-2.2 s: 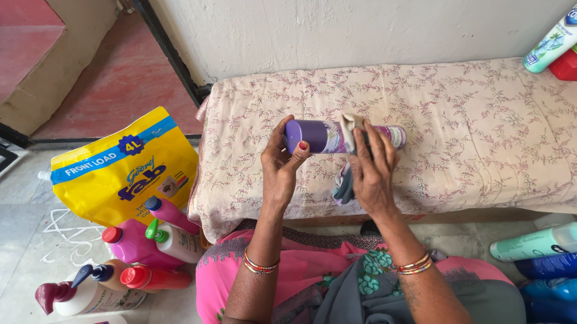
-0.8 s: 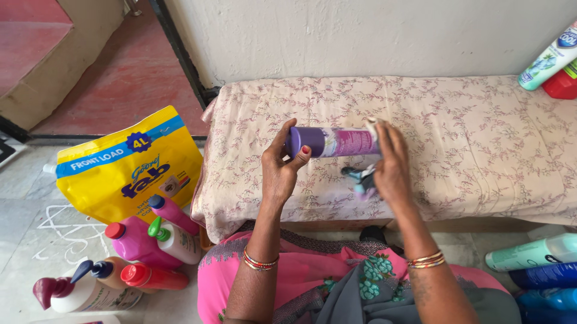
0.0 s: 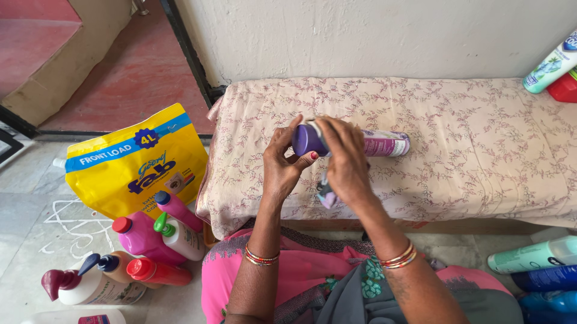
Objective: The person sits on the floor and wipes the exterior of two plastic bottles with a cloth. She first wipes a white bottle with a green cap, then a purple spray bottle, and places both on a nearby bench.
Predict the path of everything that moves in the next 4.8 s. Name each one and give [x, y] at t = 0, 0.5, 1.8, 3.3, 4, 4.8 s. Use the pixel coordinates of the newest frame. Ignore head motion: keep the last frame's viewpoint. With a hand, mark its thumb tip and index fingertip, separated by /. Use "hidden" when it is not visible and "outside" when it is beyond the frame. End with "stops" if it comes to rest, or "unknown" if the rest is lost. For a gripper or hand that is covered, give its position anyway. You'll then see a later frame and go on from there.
multicolored wiping cloth: [328, 171] [358, 176] [320, 147] [337, 160] [375, 166] [376, 169]
left hand: [322, 157]/[301, 116] [310, 158]/[295, 122] [307, 156]/[294, 125] [312, 150]/[298, 130] [314, 150]/[298, 132] [315, 152]/[300, 135]
right hand: [334, 143]/[318, 118] [375, 154]/[359, 126] [332, 155]/[316, 131] [353, 166]/[334, 137] [394, 161]/[388, 128] [394, 168]/[379, 146]

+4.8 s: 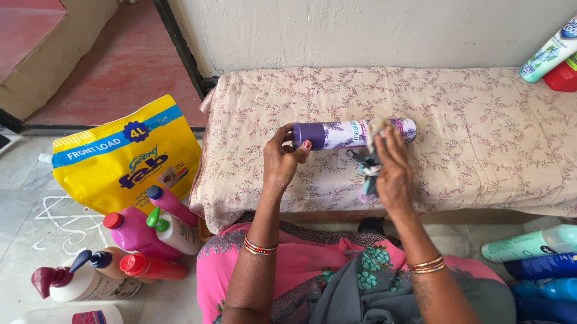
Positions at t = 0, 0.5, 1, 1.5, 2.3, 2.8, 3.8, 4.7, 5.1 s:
multicolored wiping cloth: [372, 160] [399, 154] [381, 151] [314, 138] [422, 168] [390, 154] [392, 165] [329, 167] [318, 164]
left hand: [311, 142]/[295, 126] [316, 152]/[304, 120] [318, 153]/[303, 124] [312, 151]/[300, 124] [308, 147]/[296, 122] [308, 149]/[298, 121] [310, 151]/[302, 123] [310, 152]/[296, 124] [307, 156]/[296, 125]
right hand: [390, 159]/[376, 137] [418, 136]/[403, 108] [393, 128]/[373, 109] [329, 148]/[309, 127] [444, 167]/[436, 135] [392, 143]/[380, 120] [410, 150]/[404, 123] [335, 146]/[322, 125] [324, 156]/[296, 138]

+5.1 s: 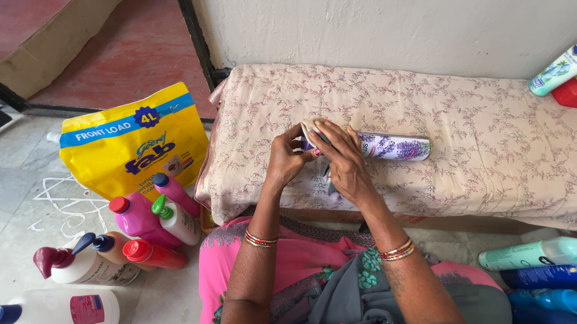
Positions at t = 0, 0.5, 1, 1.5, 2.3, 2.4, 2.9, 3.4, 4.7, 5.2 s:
purple spray can: [368, 145] [363, 145] [364, 144] [369, 146] [369, 143] [372, 143] [374, 144] [376, 146] stops
multicolored wiping cloth: [330, 162] [387, 169] [387, 167] [345, 162] [401, 173] [402, 172] [374, 165] [346, 148] [373, 166] [351, 146]
left hand: [319, 154]/[309, 122] [321, 153]/[311, 122] [317, 143]/[305, 120] [321, 147]/[308, 119] [320, 155]/[314, 123] [325, 156]/[318, 124] [330, 155]/[318, 125] [328, 156]/[315, 125] [331, 158]/[318, 127] [330, 159]/[321, 127]
right hand: [336, 155]/[311, 134] [411, 155]/[396, 133] [410, 159]/[402, 133] [354, 149]/[340, 123] [425, 168]/[422, 137] [427, 168]/[425, 136] [387, 151]/[379, 130] [352, 167]/[336, 138] [384, 149]/[370, 130] [358, 166]/[340, 140]

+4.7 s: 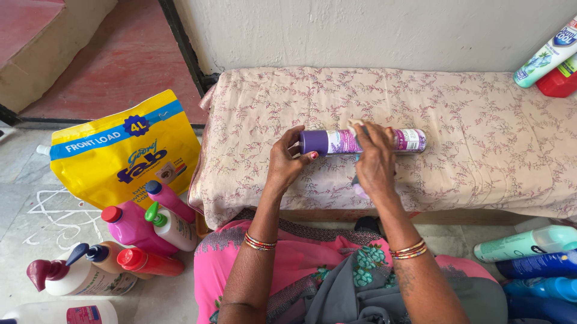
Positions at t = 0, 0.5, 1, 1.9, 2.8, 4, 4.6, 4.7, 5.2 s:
purple spray can: [362, 141] [366, 143] [364, 146] [367, 146] [367, 147] [378, 152] [372, 149] stops
multicolored wiping cloth: [361, 162] [337, 143] [399, 169] [369, 166] [374, 171] [359, 168] [373, 173] [385, 174] [419, 175]
left hand: [318, 156]/[304, 127] [317, 158]/[307, 126] [313, 164]/[314, 132] [324, 158]/[314, 126] [322, 159]/[312, 128] [331, 162]/[324, 128] [325, 155]/[315, 128] [325, 154]/[316, 128] [323, 149]/[311, 129]
right hand: [371, 145]/[356, 127] [345, 163]/[325, 138] [421, 161]/[414, 131] [380, 150]/[368, 129] [396, 160]/[381, 139] [359, 156]/[348, 130] [382, 161]/[367, 141] [405, 163]/[389, 139] [419, 159]/[421, 147]

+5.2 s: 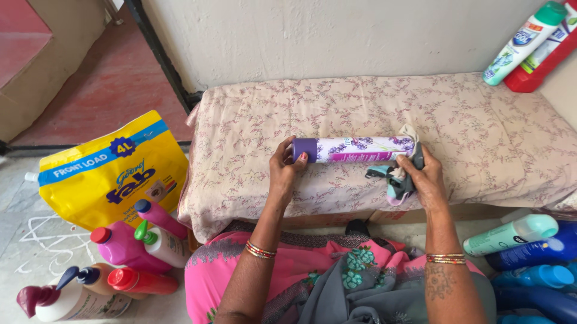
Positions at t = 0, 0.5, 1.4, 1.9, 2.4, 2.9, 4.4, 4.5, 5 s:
purple spray can: [354, 149] [362, 150] [326, 150] [322, 147] [346, 164] [368, 180] [405, 215] [402, 207] [401, 194]
multicolored wiping cloth: [399, 173] [401, 188] [362, 238] [355, 230] [367, 214] [391, 186] [403, 251] stops
left hand: [306, 154]/[293, 136] [307, 149]/[299, 132] [333, 163]/[328, 142] [323, 157]/[318, 142] [331, 168]/[336, 149] [365, 187]/[361, 162] [408, 244]/[406, 213] [408, 240]/[396, 200] [404, 225]/[381, 186]
right hand: [397, 157]/[399, 146] [411, 162]/[424, 149] [364, 200]/[368, 201] [352, 212]/[347, 188] [345, 176]/[340, 154] [393, 131]/[398, 106] [462, 167]/[441, 146] [439, 158]/[431, 145] [418, 152]/[431, 141]

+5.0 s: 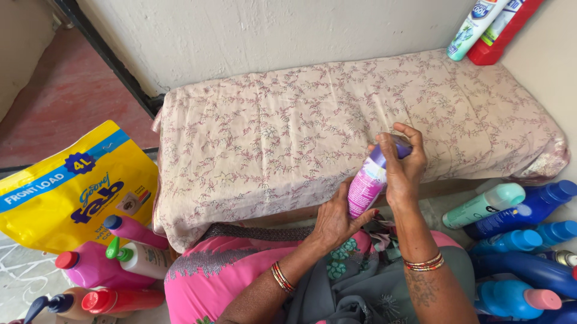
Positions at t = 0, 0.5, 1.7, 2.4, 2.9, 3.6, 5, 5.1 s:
purple spray can: [371, 182] [372, 209] [390, 135] [502, 34] [485, 9] [463, 4] [457, 11] [459, 12]
left hand: [377, 212]/[351, 176] [372, 221]/[383, 221] [402, 158]/[378, 127] [485, 88]/[468, 66] [470, 50]/[460, 32] [451, 46]/[439, 29] [457, 45]/[436, 28] [458, 45]/[437, 28]
right hand: [381, 139]/[393, 126] [418, 150]/[389, 120] [391, 197]/[407, 162] [485, 90]/[516, 63] [477, 51]/[499, 23] [454, 52]/[465, 26] [461, 45]/[474, 36] [463, 48]/[474, 38]

